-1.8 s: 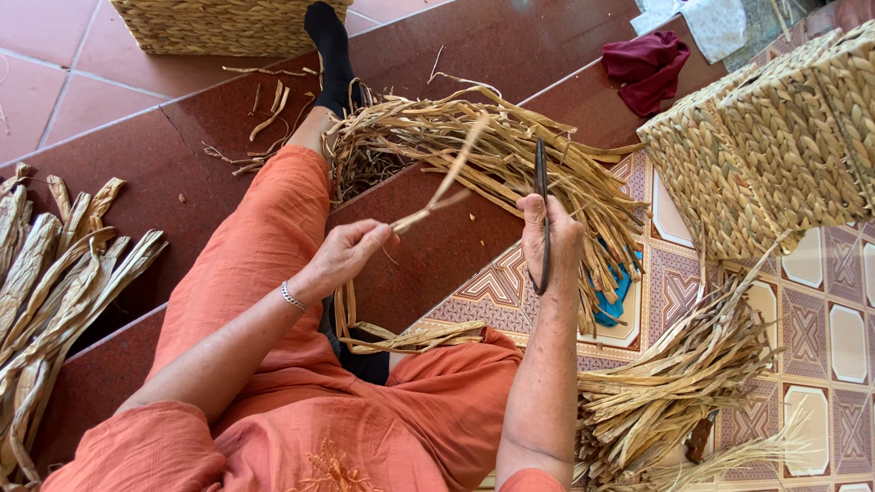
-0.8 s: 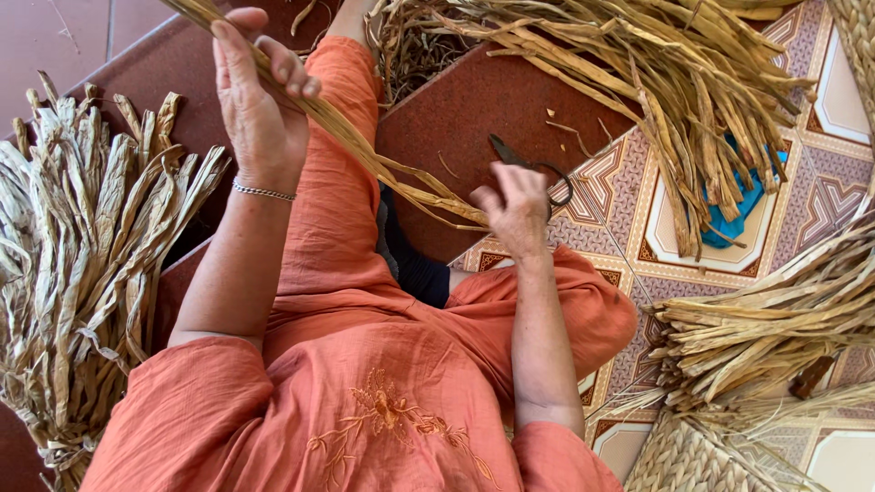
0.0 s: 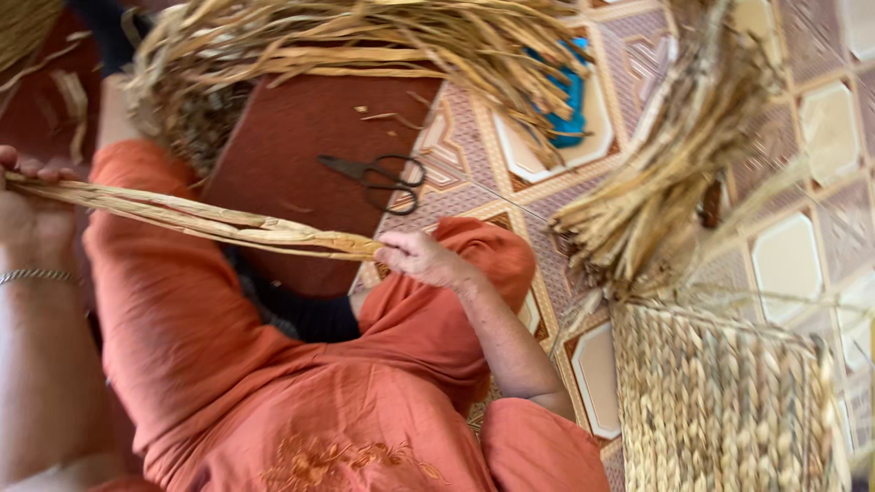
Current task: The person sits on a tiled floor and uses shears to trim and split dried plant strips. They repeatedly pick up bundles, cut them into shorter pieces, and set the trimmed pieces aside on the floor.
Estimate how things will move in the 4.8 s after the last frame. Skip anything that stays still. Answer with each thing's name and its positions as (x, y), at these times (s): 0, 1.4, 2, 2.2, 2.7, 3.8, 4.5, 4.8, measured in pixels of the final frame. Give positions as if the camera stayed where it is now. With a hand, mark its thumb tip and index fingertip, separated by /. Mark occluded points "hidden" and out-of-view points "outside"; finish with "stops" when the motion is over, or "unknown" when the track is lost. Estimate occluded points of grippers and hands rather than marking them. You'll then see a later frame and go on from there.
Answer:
small bunch of dried plant strips: (191, 219) (669, 168) hidden hidden hidden hidden hidden hidden
small bunch of dried plant strips: hidden hidden (463, 88) (460, 100) (377, 171) (244, 119) (231, 133) (247, 140)
left hand: outside (303, 186)/(311, 184) (295, 193)/(305, 193) (298, 192)/(306, 193) (361, 163)/(375, 162) (172, 85)/(204, 74) (222, 111)/(239, 117) (286, 151)/(279, 138)
right hand: (376, 252)/(373, 251) (632, 207)/(661, 213) (476, 117)/(482, 87) (472, 117)/(478, 110) (418, 209)/(424, 194) (443, 189)/(437, 177) (387, 195)/(375, 193) (381, 197)/(374, 201)

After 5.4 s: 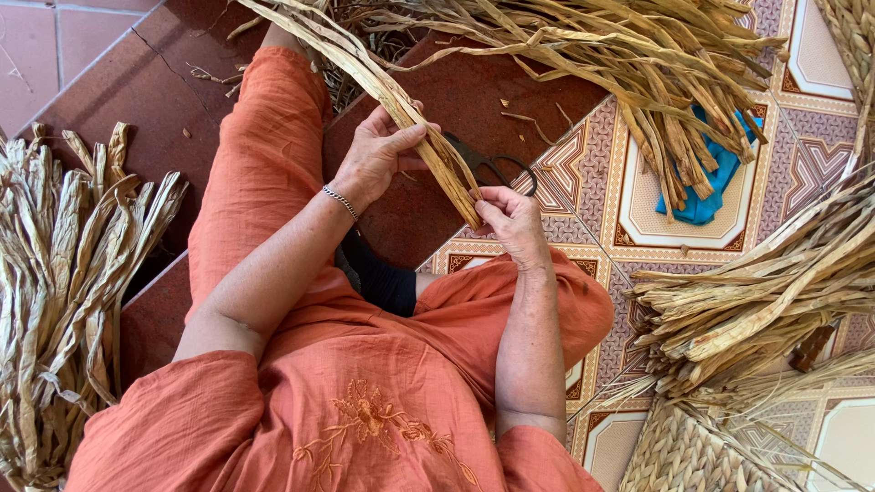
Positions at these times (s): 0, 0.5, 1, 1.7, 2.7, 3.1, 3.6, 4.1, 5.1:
black metal shears: (485, 164) (485, 164) (485, 164) (493, 183) (515, 184) (485, 212) (476, 213) (475, 212) (493, 209)
small bunch of dried plant strips: (386, 93) (384, 97) (367, 100) (355, 94) (380, 91) (361, 83) (360, 86) (364, 88) (369, 85)
left hand: (419, 126)/(419, 105) (422, 138)/(427, 115) (416, 132)/(429, 133) (396, 109)/(414, 108) (443, 157)/(442, 149) (422, 119)/(419, 126) (424, 122)/(420, 125) (429, 128)/(423, 130) (432, 142)/(427, 142)
right hand: (477, 201)/(472, 190) (482, 191)/(481, 179) (507, 182)/(516, 173) (485, 193)/(515, 181) (486, 193)/(521, 168) (488, 210)/(478, 184) (467, 211)/(471, 184) (469, 210)/(466, 192) (482, 202)/(479, 195)

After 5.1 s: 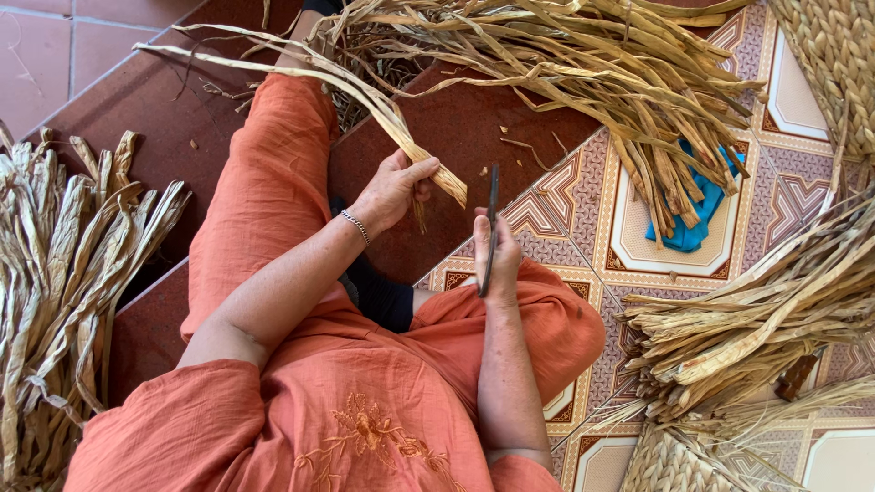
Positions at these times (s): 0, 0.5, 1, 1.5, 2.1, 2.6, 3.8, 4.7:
black metal shears: (491, 228) (478, 225) (469, 233) (449, 265) (448, 274) (489, 217) (560, 204) (691, 155)
small bunch of dried plant strips: (376, 107) (379, 98) (351, 101) (318, 106) (345, 63) (399, 135) (391, 141) (400, 169)
left hand: (434, 163)/(429, 162) (438, 172)/(443, 176) (406, 146)/(425, 157) (300, 56)/(316, 62) (369, 35)/(376, 41) (429, 142)/(432, 146) (406, 153)/(416, 157) (404, 191)/(414, 191)
right hand: (480, 222)/(477, 216) (460, 213)/(463, 212) (450, 228)/(454, 221) (431, 267)/(435, 260) (426, 262)/(434, 254) (466, 205)/(494, 185) (591, 189)/(547, 180) (733, 146)/(657, 121)

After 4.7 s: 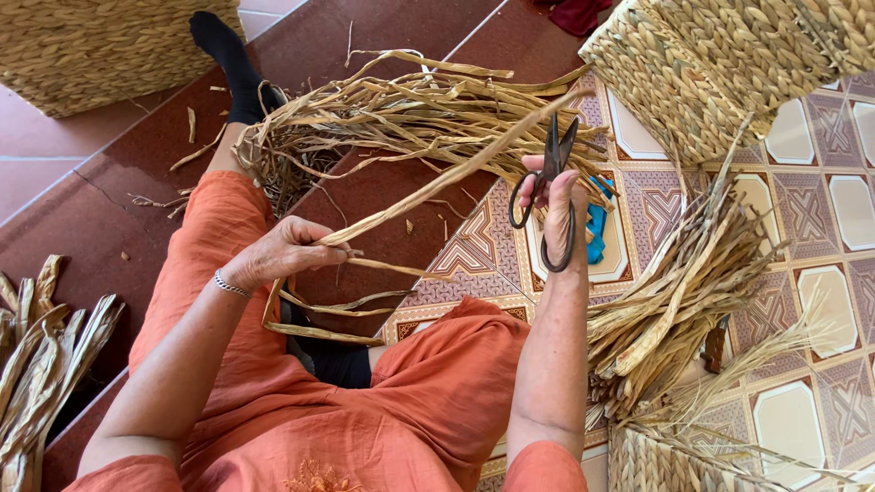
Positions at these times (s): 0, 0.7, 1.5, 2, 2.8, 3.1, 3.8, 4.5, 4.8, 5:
black metal shears: (550, 184) (536, 199) (446, 244) (458, 254) stops
small bunch of dried plant strips: (335, 239) (315, 209) (256, 188) (258, 179) (792, 353) (689, 319) hidden hidden hidden hidden
thin brown plant scrap: hidden hidden hidden hidden hidden hidden hidden outside outside (591, 476)
left hand: (342, 257)/(351, 256) (330, 228)/(340, 215) (222, 131)/(253, 134) (183, 103)/(199, 121) (476, 207)/(491, 178) (428, 260)/(437, 247) (402, 263)/(407, 257) (378, 268)/(385, 264) (368, 272)/(374, 267) (375, 271)/(381, 267)
right hand: (574, 173)/(526, 165) (532, 175)/(512, 191) (428, 257)/(448, 237) (370, 283)/(367, 266) (781, 355)/(768, 338) (657, 353)/(657, 353) (678, 338)/(677, 334) (742, 488)/(752, 481) outside (611, 435)/(625, 429)

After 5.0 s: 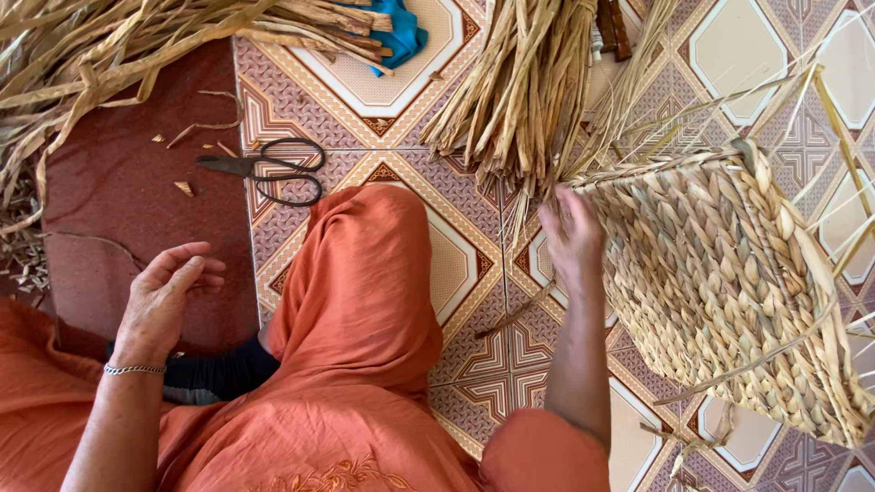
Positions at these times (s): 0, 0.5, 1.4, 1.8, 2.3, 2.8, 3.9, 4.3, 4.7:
small bunch of dried plant strips: hidden hidden hidden hidden (149, 103) (151, 184) (102, 217) (124, 216) (117, 214)
left hand: (196, 261)/(205, 249) (215, 260)/(224, 248) (227, 209)/(234, 200) (168, 150)/(102, 113) (158, 104)/(144, 85) (123, 225)/(111, 213) (116, 110)/(124, 102) (178, 153)/(168, 128) (170, 147)/(172, 151)
right hand: (544, 213)/(557, 195) (468, 94)/(522, 74) (388, 112)/(398, 89) (204, 138)/(211, 134) (226, 130)/(235, 132) (224, 76)/(218, 75) (139, 128)/(134, 138) (172, 103)/(157, 156) (195, 88)/(197, 126)

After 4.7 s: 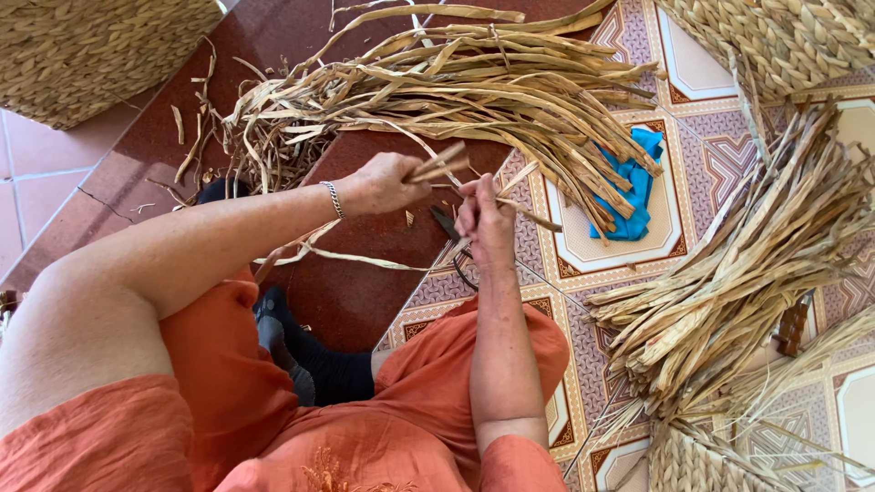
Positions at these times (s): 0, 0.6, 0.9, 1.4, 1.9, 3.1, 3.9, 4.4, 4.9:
small bunch of dried plant strips: (362, 208) (377, 187) (371, 196) (391, 230) (395, 231) (445, 232) (472, 215) (512, 220) (547, 244)
tangle of long dried plant strips: hidden hidden hidden hidden hidden (446, 76) (345, 60) (365, 58) (401, 24)
left hand: (428, 190)/(421, 187) (395, 194)/(379, 205) (365, 209)/(355, 213) (467, 210)/(469, 191) (462, 202)/(473, 192) (395, 230)/(376, 243) (198, 168)/(196, 150) (194, 111)/(203, 99) (229, 101)/(248, 89)
right hand: (488, 177)/(462, 194) (548, 182)/(526, 181) (570, 185)/(549, 179) (481, 189)/(480, 166) (473, 186)/(463, 162) (668, 248)/(662, 258) (693, 263)/(688, 268) (711, 280)/(706, 281) (782, 340)/(775, 334)

